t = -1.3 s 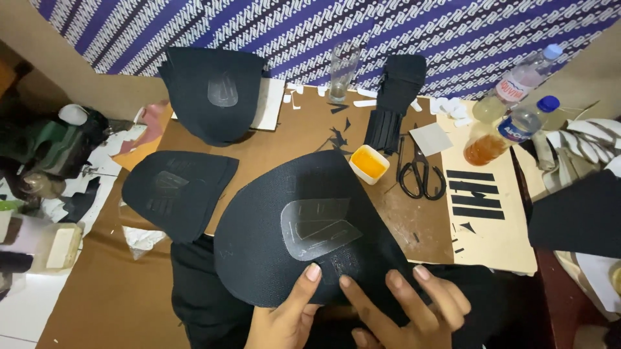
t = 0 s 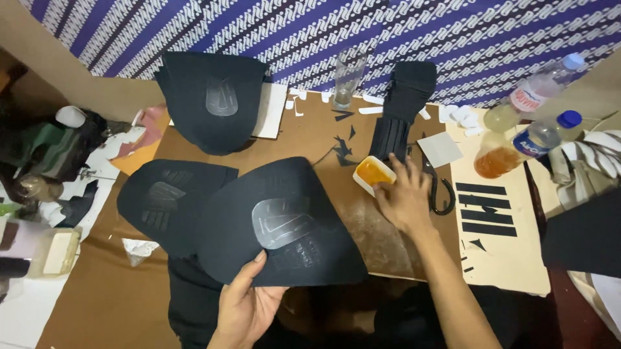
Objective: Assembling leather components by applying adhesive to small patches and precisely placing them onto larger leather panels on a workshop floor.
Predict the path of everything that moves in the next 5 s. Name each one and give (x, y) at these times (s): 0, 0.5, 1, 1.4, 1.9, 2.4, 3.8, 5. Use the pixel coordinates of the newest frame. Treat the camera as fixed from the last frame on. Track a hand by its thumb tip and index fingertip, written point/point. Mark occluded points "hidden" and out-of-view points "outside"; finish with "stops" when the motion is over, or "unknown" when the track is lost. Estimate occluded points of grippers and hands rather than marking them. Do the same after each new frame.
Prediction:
black shoe upper panel with glossy patch: (277, 225) (295, 229) (299, 247) (301, 249) (299, 247) (304, 250) (300, 246) (301, 243)
left hand: (259, 260)/(273, 230) (279, 267)/(288, 226) (297, 296)/(296, 244) (298, 302)/(293, 249) (293, 294)/(304, 253) (301, 304)/(293, 253) (294, 296)/(294, 250) (284, 299)/(290, 254)
right hand: (378, 188)/(379, 184) (391, 205)/(397, 201) (353, 322)/(338, 294) (350, 324)/(335, 299) (352, 334)/(339, 309) outside/(330, 313) (486, 320)/(483, 318) (405, 339)/(432, 324)

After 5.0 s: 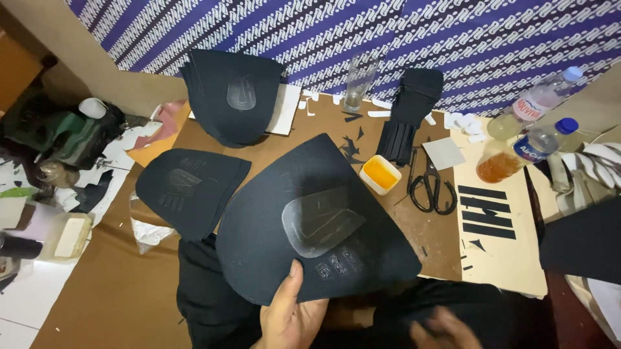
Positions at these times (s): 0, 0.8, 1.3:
black shoe upper panel with glossy patch: (309, 224) (355, 264) (268, 187)
left hand: (291, 274)/(298, 234) (293, 255)/(308, 244) (251, 227)/(268, 199)
right hand: (403, 332)/(429, 317) (413, 257)/(447, 181) (376, 199)/(388, 180)

